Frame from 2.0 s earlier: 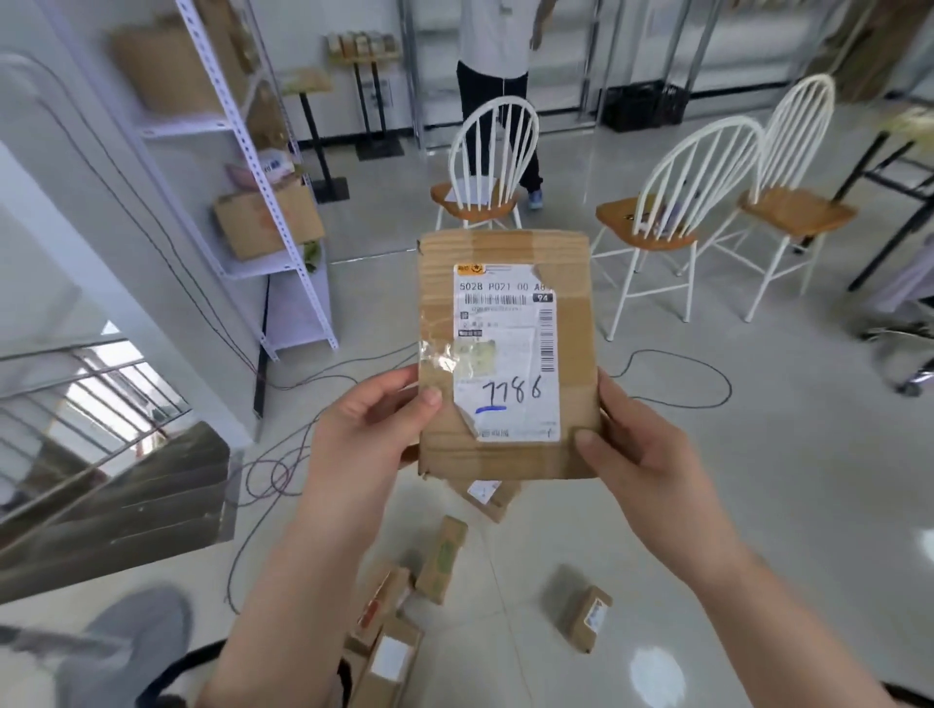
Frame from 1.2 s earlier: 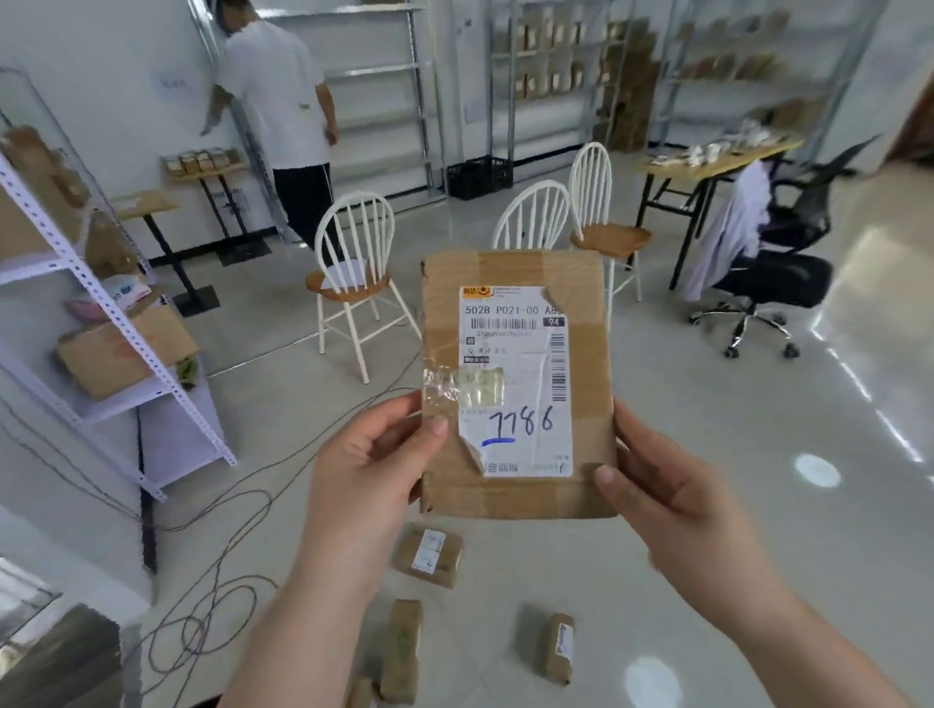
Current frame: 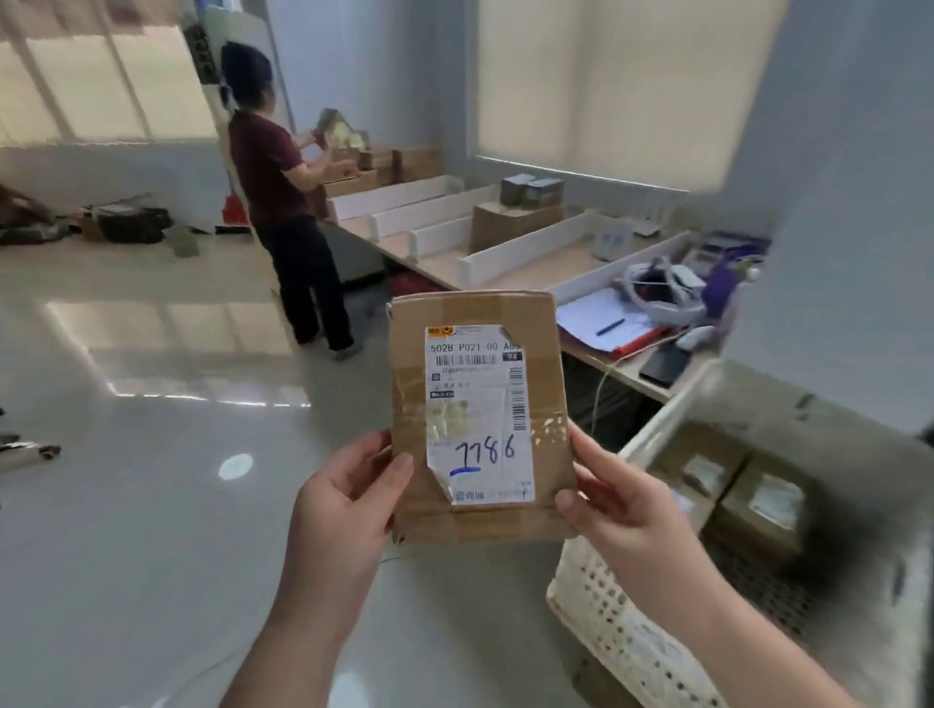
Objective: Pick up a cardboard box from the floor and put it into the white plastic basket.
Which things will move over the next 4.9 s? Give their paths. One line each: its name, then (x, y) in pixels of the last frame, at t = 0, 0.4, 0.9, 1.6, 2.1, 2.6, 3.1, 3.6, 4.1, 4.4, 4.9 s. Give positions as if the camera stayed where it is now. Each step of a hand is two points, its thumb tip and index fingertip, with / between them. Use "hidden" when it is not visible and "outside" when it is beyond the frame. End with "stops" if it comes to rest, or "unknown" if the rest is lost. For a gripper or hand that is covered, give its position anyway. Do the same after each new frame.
cardboard box marked 7786: (480, 418) (740, 419) (776, 484) (745, 558) (737, 561) (735, 560) (756, 541) (756, 541) (756, 541) hidden hidden
left hand: (403, 460)/(410, 439) (663, 435)/(673, 412) (724, 482)/(730, 471) (712, 549)/(701, 541) (705, 559)/(699, 532) (702, 557)/(704, 540) (771, 475)/(772, 432) (779, 407)/(788, 358) (701, 410)/(689, 356) (559, 456)/(533, 394) outside
right hand: (554, 500)/(549, 421) (780, 516)/(804, 451) (809, 529)/(822, 522) (773, 592)/(780, 596) (761, 601)/(772, 604) (760, 598)/(773, 602) (801, 501)/(838, 474) (839, 428)/(874, 381) (755, 413)/(763, 353) (616, 443)/(605, 373) outside

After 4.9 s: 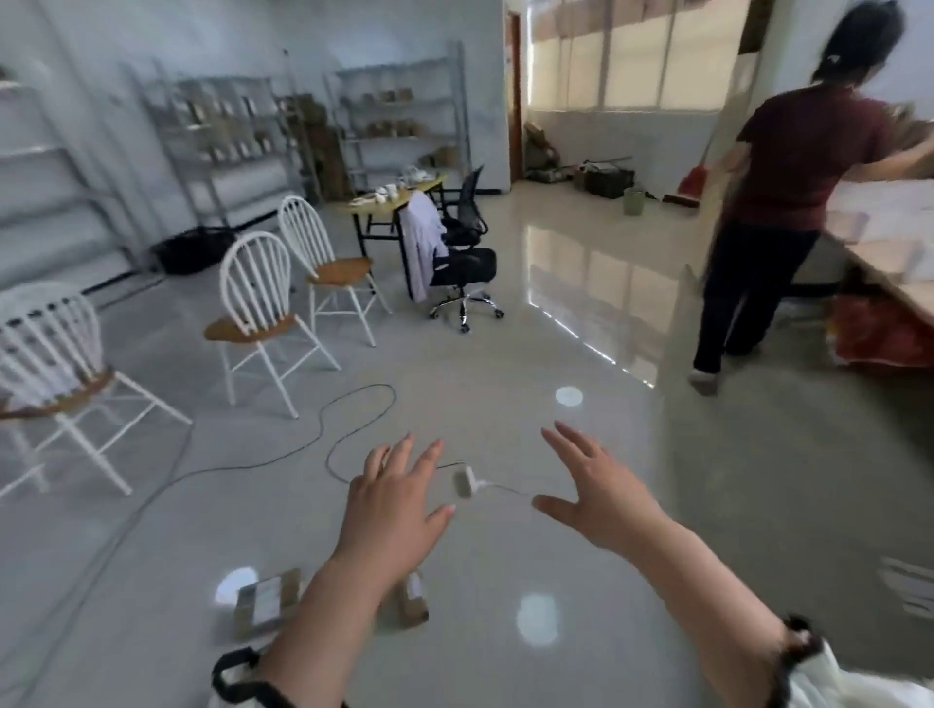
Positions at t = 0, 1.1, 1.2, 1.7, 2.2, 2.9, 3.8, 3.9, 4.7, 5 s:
flat cardboard box with green print and crumpled tape: hidden (155, 671) (155, 671) (155, 671) (235, 692) (271, 675) (281, 664) (282, 663) (285, 669) (282, 677)
left hand: (453, 494)/(437, 428) (108, 696)/(71, 679) (116, 704)/(83, 686) (253, 703)/outside outside (292, 702)/(287, 688) outside/(304, 668) outside/(305, 667) outside/(297, 676) outside
right hand: (528, 497)/(540, 421) (183, 608)/(163, 570) (185, 610)/(166, 571) (293, 646)/(278, 608) (278, 667)/(259, 642) (336, 648)/(336, 639) (357, 655)/(360, 648) (356, 655)/(360, 648) (344, 655)/(360, 645) (341, 660)/(346, 644)

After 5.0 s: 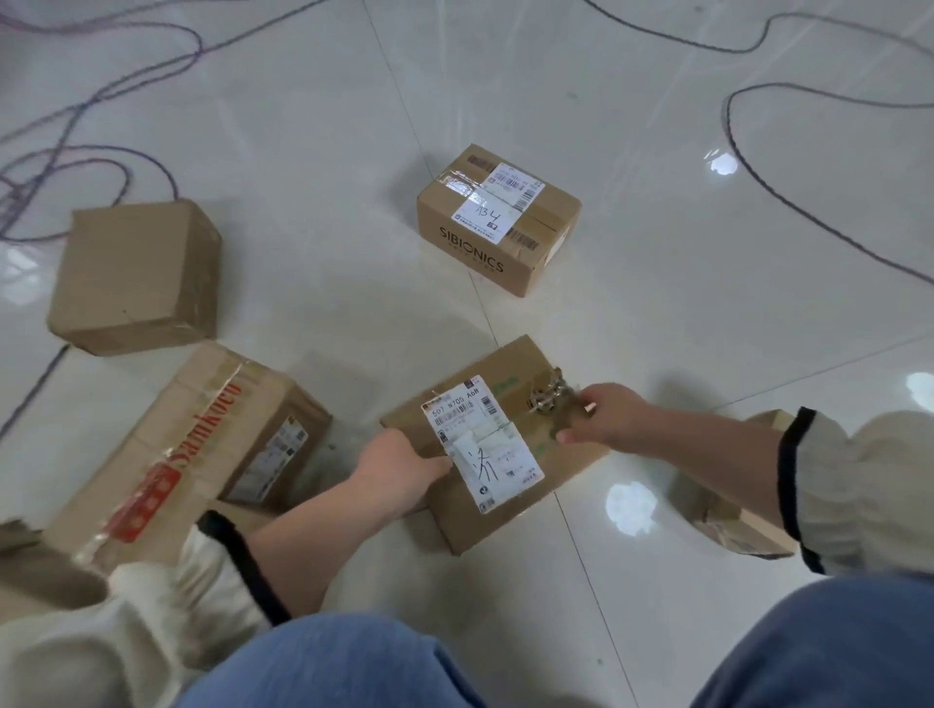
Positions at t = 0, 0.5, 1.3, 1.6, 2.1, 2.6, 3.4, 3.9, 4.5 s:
flat cardboard box with green print and crumpled tape: (493, 442) (487, 420) hidden hidden hidden hidden hidden hidden hidden
left hand: (445, 461)/(432, 452) (429, 446)/(429, 422) (110, 132)/(138, 1) unknown
right hand: (552, 436)/(571, 413) (559, 452)/(553, 418) (603, 73)/outside unknown

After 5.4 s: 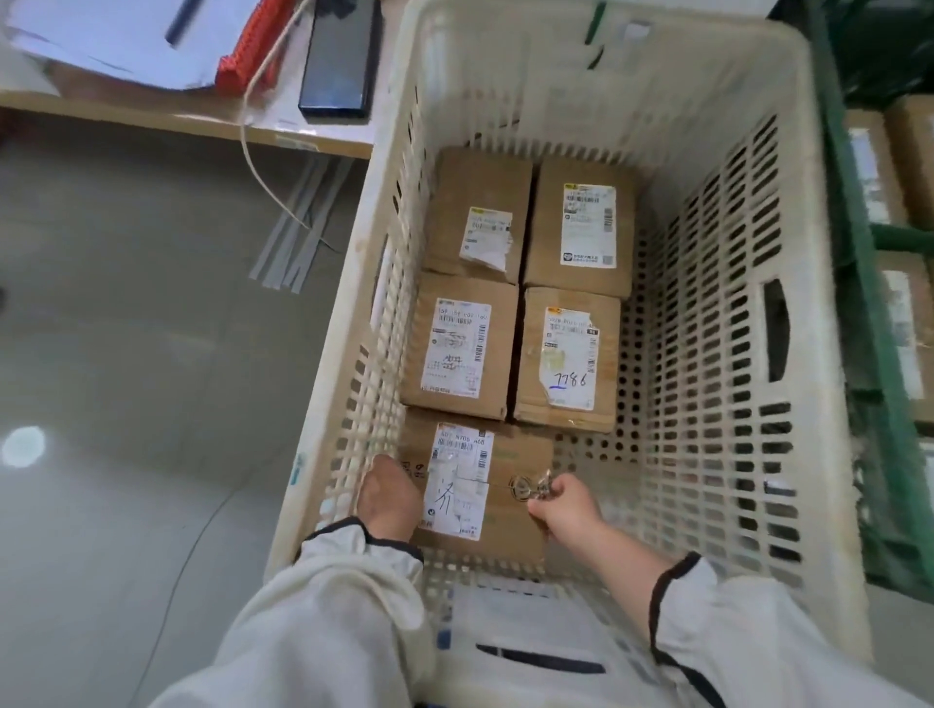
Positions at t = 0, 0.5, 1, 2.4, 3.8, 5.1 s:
left hand: (390, 482)/(384, 469) (392, 474)/(401, 480) (465, 455)/(450, 423) unknown
right hand: (529, 506)/(544, 498) (516, 502)/(536, 495) (509, 490)/(535, 414) unknown

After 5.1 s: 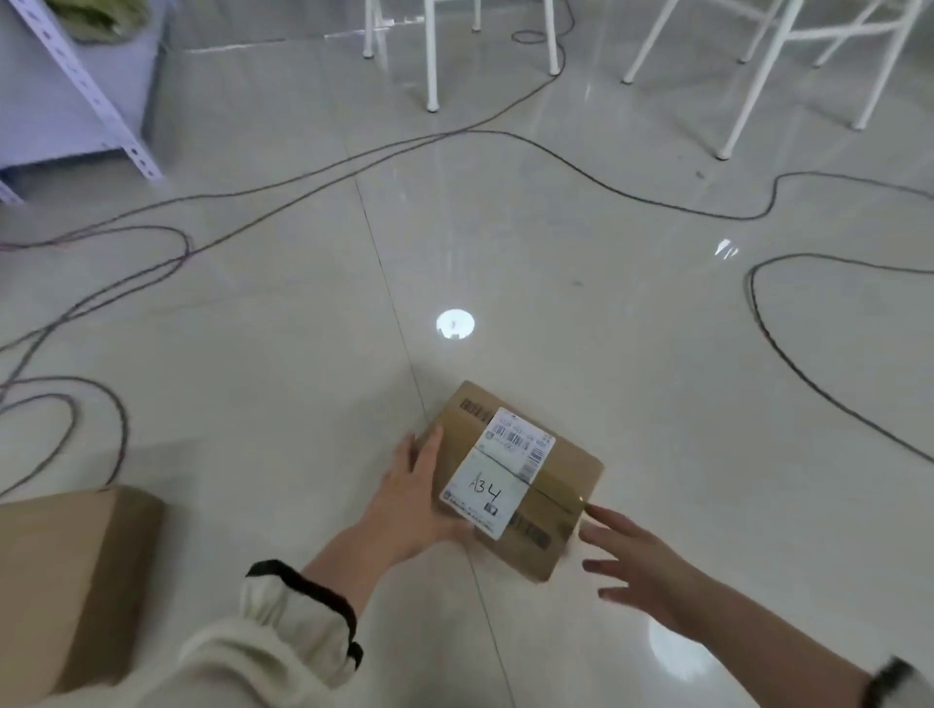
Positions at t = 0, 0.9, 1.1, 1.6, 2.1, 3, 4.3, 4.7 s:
Sibionics cardboard box marked A34: (511, 477) (508, 474) (512, 476) (727, 50) hidden hidden hidden hidden
left hand: (479, 527)/(430, 421) (456, 511)/(430, 472) (457, 512)/(441, 470) (417, 231)/(421, 97) unknown
right hand: (577, 535)/(584, 512) (579, 509)/(565, 470) (585, 518)/(565, 477) outside unknown

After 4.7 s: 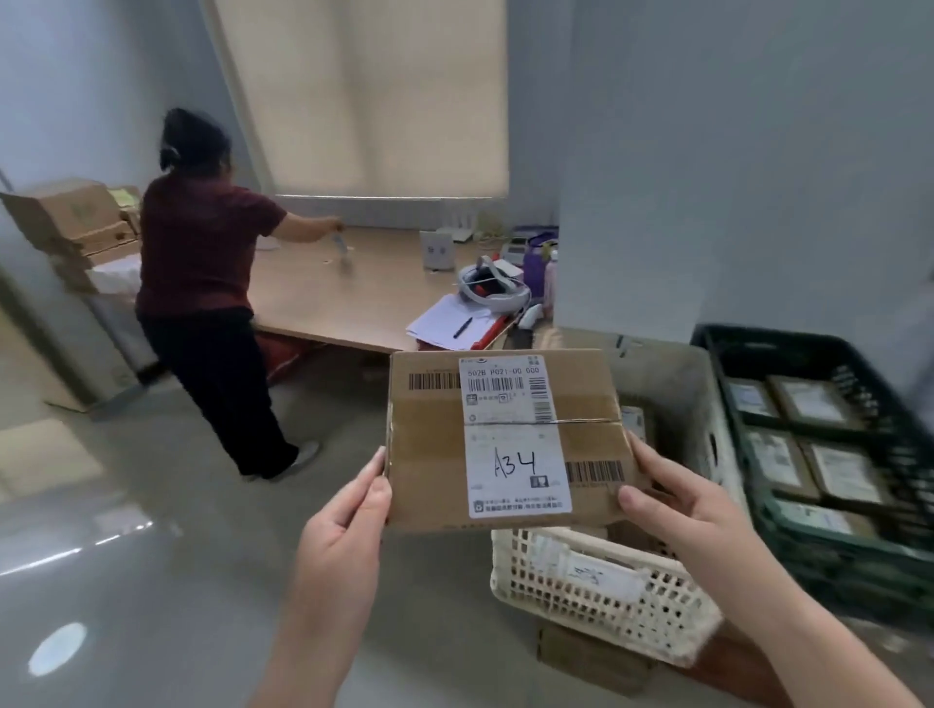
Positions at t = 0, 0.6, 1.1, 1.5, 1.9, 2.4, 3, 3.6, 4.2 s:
Sibionics cardboard box marked A34: (511, 438) (604, 395) (636, 408) (612, 376) (593, 386) (584, 388) stops
left hand: (378, 477)/(393, 443) (524, 393)/(535, 380) (574, 414)/(581, 402) (593, 390)/(581, 375) (573, 403)/(550, 390) (566, 406)/(547, 390) (571, 421)/(564, 391) (583, 410)/(579, 377) (567, 375)/(557, 335)
right hand: (615, 495)/(616, 432) (661, 440)/(679, 410) (681, 442)/(690, 414) (643, 394)/(651, 386) (622, 401)/(621, 387) (612, 403)/(620, 393) (609, 401)/(612, 389) (655, 409)/(669, 358) (637, 398)/(647, 339)

